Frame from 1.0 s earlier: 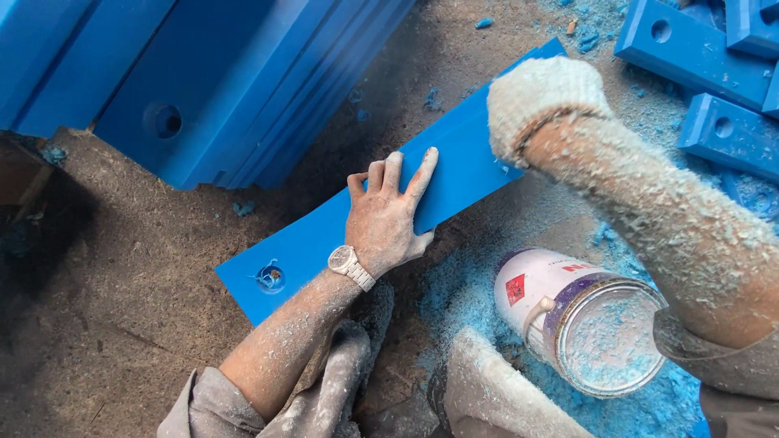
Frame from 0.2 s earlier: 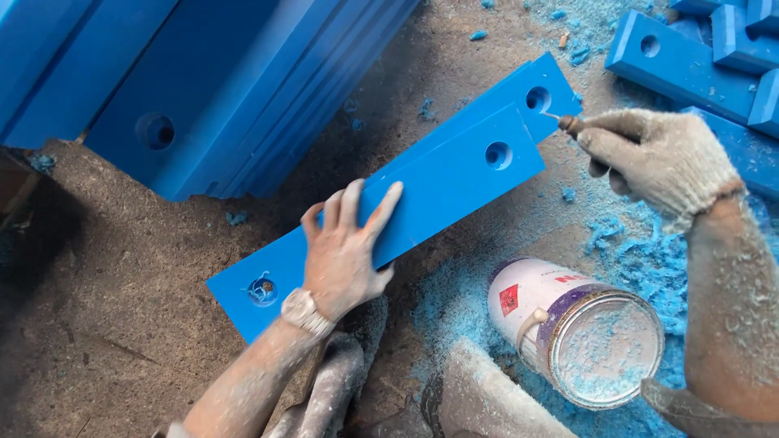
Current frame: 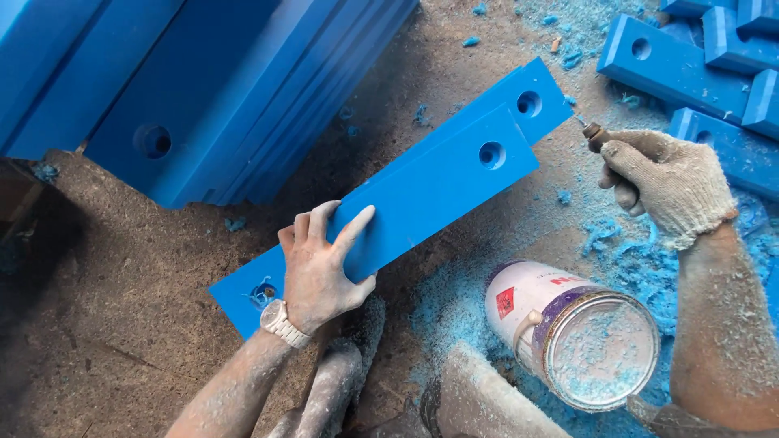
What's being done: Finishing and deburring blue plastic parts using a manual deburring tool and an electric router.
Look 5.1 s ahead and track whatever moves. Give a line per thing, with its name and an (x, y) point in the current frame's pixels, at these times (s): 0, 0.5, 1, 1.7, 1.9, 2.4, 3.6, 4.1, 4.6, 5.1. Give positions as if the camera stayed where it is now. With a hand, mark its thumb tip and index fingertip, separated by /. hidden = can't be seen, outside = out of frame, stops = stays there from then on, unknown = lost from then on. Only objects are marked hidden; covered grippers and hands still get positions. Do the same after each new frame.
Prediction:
small deburring tool: (594, 134) (559, 160) (516, 178) (523, 179) (519, 182) (585, 162) (539, 129) (516, 124) (494, 119) (510, 137)
blue plastic plate with two holes: (377, 225) (460, 185) (464, 196) stops
blue plastic plate with two holes: (222, 73) (222, 73) (280, 55) (292, 64) (313, 62) (353, 151) (379, 219) (375, 220) stops
left hand: (370, 278)/(373, 206) (401, 202)/(378, 144) (310, 119)/(262, 45) (295, 176)/(264, 122) (336, 143)/(285, 65) (365, 220)/(360, 122) (412, 261)/(426, 172) (408, 258)/(424, 170) (405, 257)/(418, 169) (407, 257)/(414, 173)
right hand: (609, 149)/(603, 141) (575, 176)/(565, 168) (529, 195)/(523, 180) (533, 195)/(527, 182) (531, 197)/(524, 185) (590, 184)/(587, 163) (541, 140)/(557, 128) (515, 174)/(525, 173) (494, 112)/(533, 91) (522, 142)/(547, 132)

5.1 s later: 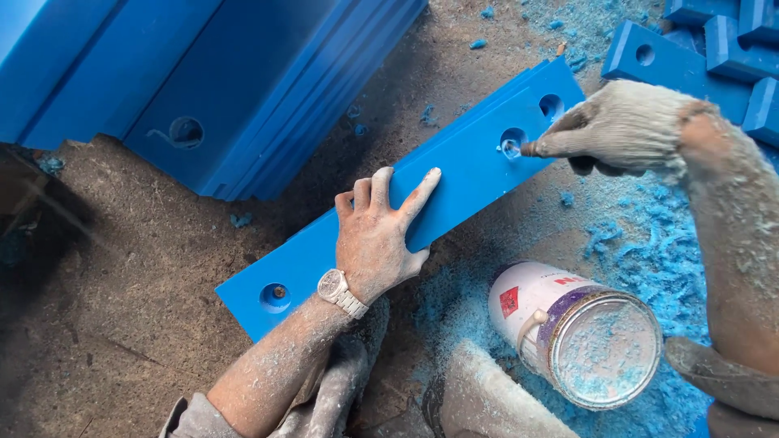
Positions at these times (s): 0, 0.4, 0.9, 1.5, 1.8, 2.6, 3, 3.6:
small deburring tool: (533, 148) (645, 152) (686, 139) (544, 221) (473, 273) (586, 186) (581, 139) (572, 135)
blue plastic plate with two holes: (394, 219) (407, 221) (437, 141) (480, 195) (459, 221) (430, 212) (421, 215) (420, 218)
left hand: (422, 258)/(439, 175) (404, 269)/(424, 191) (428, 204)/(480, 211) (446, 212)/(474, 156) (437, 194)/(427, 135) (457, 247)/(455, 144) (449, 250)/(470, 156) (456, 255)/(474, 158)
right hand: (545, 155)/(570, 147) (662, 164)/(653, 154) (696, 157)/(682, 146) (555, 234)/(543, 233) (473, 288)/(476, 288) (582, 211)/(584, 193) (584, 153)/(588, 136) (574, 148)/(592, 135)

